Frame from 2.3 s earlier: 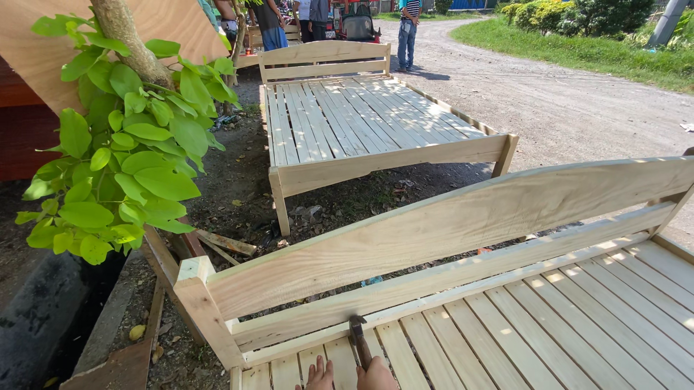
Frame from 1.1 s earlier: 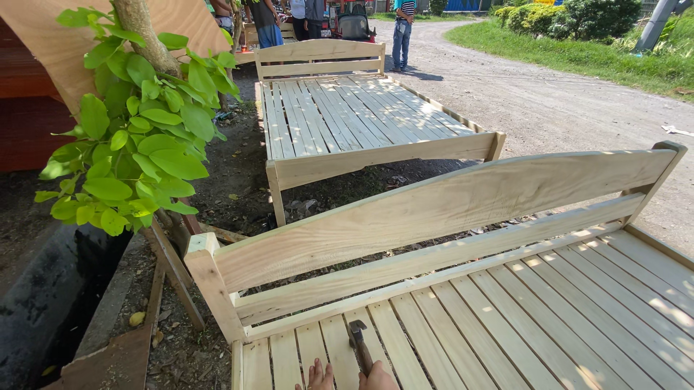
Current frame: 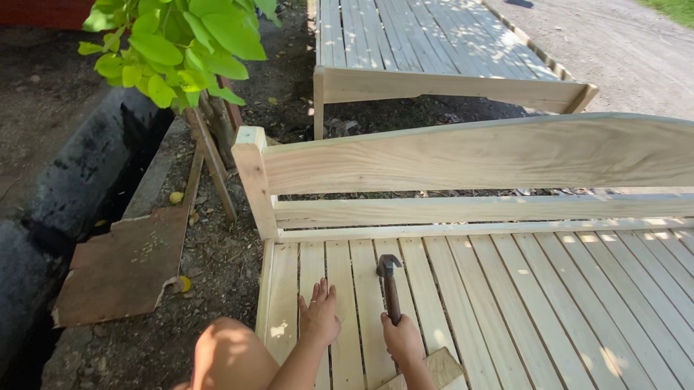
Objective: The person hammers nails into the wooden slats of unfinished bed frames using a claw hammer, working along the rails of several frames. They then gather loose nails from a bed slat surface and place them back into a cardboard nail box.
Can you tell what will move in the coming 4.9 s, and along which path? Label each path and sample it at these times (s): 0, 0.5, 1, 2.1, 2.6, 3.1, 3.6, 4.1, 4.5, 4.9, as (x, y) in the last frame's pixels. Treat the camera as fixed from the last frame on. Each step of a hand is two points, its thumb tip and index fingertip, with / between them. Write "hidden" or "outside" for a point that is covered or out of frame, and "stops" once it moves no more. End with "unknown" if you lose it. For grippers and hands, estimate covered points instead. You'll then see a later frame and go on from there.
wooden-handled claw hammer: (390, 290) (335, 246) (315, 258) (359, 291) (351, 299) (355, 309) (351, 294) (349, 288) (360, 298) (370, 296)
left hand: (332, 318)/(332, 283) (308, 317)/(306, 289) (296, 306)/(292, 282) (330, 308)/(316, 281) (317, 309)/(312, 289) (317, 322)/(311, 288) (310, 321)/(310, 287) (322, 322)/(315, 280) (319, 317)/(308, 277) (335, 314)/(326, 275)
right hand: (383, 315)/(390, 330) (334, 273)/(345, 281) (313, 274)/(326, 284) (356, 313)/(370, 316) (362, 329)/(374, 318) (390, 304)/(407, 289) (355, 327)/(376, 303) (360, 322)/(366, 307) (351, 312)/(358, 322) (361, 308)/(368, 312)

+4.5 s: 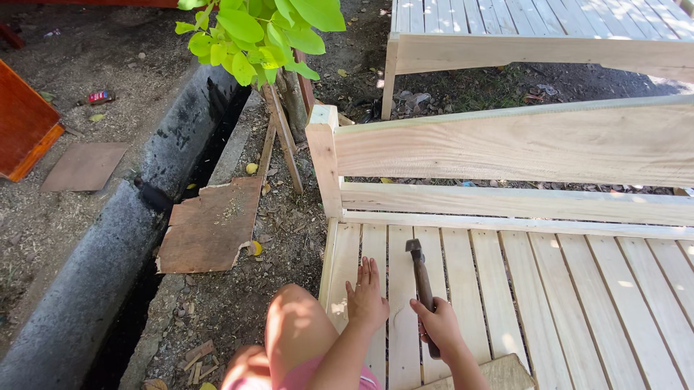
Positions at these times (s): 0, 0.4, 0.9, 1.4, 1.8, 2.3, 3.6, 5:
wooden-handled claw hammer: (423, 287) (435, 286) (441, 310) (415, 313) (426, 319) (426, 383) hidden hidden
left hand: (379, 300)/(370, 259) (395, 300)/(389, 259) (382, 286)/(382, 251) (360, 276)/(380, 241) (367, 243)/(391, 229) (398, 309)/(429, 307) unknown
right hand: (413, 301)/(420, 312) (424, 298)/(431, 303) (425, 311)/(438, 321) (389, 316)/(391, 321) (393, 317)/(392, 320) (379, 367)/(377, 370) unknown

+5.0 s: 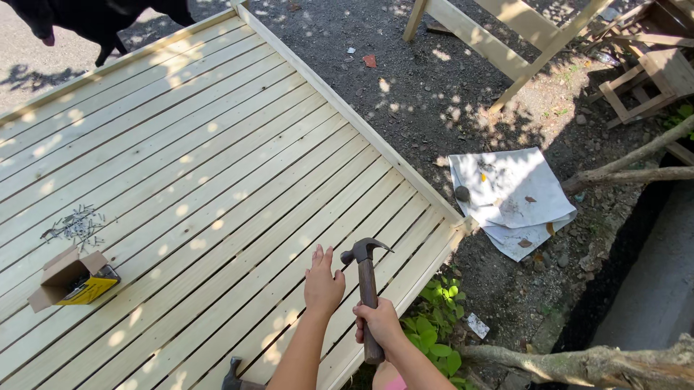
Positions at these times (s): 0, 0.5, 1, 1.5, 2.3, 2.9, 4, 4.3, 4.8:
wooden-handled claw hammer: (368, 288) (411, 225) (405, 196) (426, 199) (387, 190) (392, 219) (392, 192) (428, 175) (451, 150)
left hand: (337, 272)/(329, 247) (345, 243)/(339, 224) (339, 246)/(338, 228) (336, 246)/(337, 230) (336, 247)/(339, 228) (346, 251)/(343, 232) (363, 188)/(354, 167) (409, 172)/(394, 152) (421, 167)/(404, 147)
right hand: (356, 307)/(359, 310) (405, 230)/(407, 241) (401, 201)/(400, 212) (422, 208)/(417, 215) (387, 192)/(387, 203) (386, 220)/(391, 235) (394, 212)/(398, 212) (432, 194)/(436, 195) (454, 166)/(455, 166)

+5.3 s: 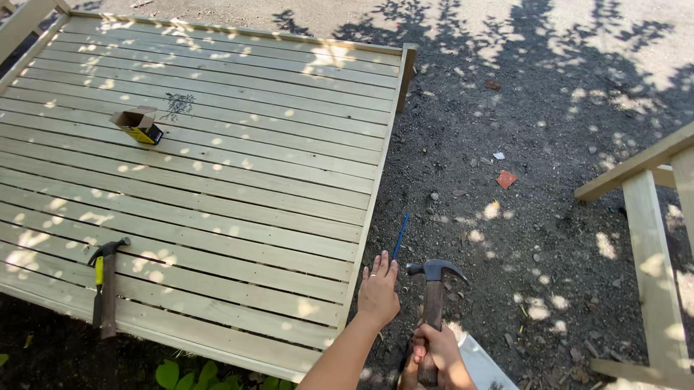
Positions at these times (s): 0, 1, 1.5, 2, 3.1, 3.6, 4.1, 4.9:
wooden-handled claw hammer: (433, 309) (445, 151) (448, 81) (442, 22) outside outside (225, 18) (201, 48)
left hand: (391, 298)/(392, 267) (403, 157)/(395, 135) (407, 91)/(398, 71) (411, 51)/(399, 39) outside (265, 15)/(249, 19) (232, 55)/(212, 61) (204, 88)/(195, 96)
right hand: (416, 332)/(417, 333) (439, 166)/(442, 167) (443, 94)/(444, 94) (445, 35)/(444, 37) outside outside (236, 22)/(237, 18) (208, 52)/(209, 49)

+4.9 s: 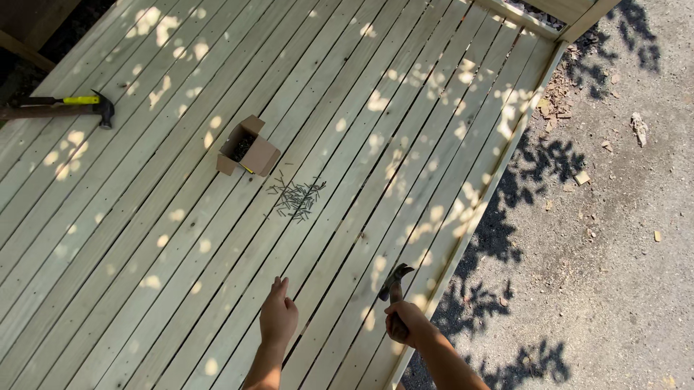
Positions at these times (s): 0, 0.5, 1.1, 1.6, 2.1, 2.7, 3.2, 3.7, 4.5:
wooden-handled claw hammer: (396, 296) (391, 303) (432, 276) (371, 292) (350, 274) (342, 249) (341, 248) (351, 252) (332, 245)
left hand: (287, 294)/(286, 273) (288, 292)/(284, 270) (256, 321)/(262, 291) (257, 356)/(251, 330) (319, 319)/(310, 295) (318, 288)/(315, 271) (306, 230)/(303, 229) (300, 220)/(299, 221) (301, 223)/(295, 223)
right hand: (382, 306)/(387, 310) (380, 313)/(383, 318) (428, 297)/(425, 297) (368, 306)/(370, 308) (353, 288)/(357, 290) (353, 252)/(360, 258) (351, 244)/(350, 248) (366, 251)/(361, 246) (337, 247)/(334, 242)

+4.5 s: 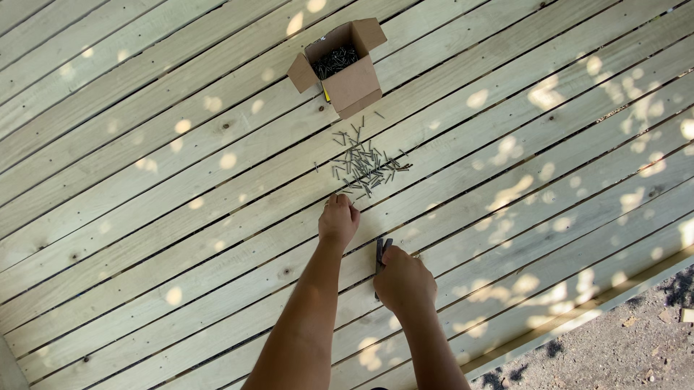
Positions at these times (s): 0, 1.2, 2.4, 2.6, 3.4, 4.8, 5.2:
wooden-handled claw hammer: (383, 263) outside outside outside outside (49, 321) (38, 321)
small metal nail: (344, 194) outside outside outside outside hidden hidden
left hand: (356, 204)/(349, 200) outside outside outside outside (34, 262)/(37, 262) (32, 267)/(35, 270)
right hand: (389, 273)/(387, 261) outside outside outside outside (21, 338)/(26, 340) (10, 336)/(14, 338)

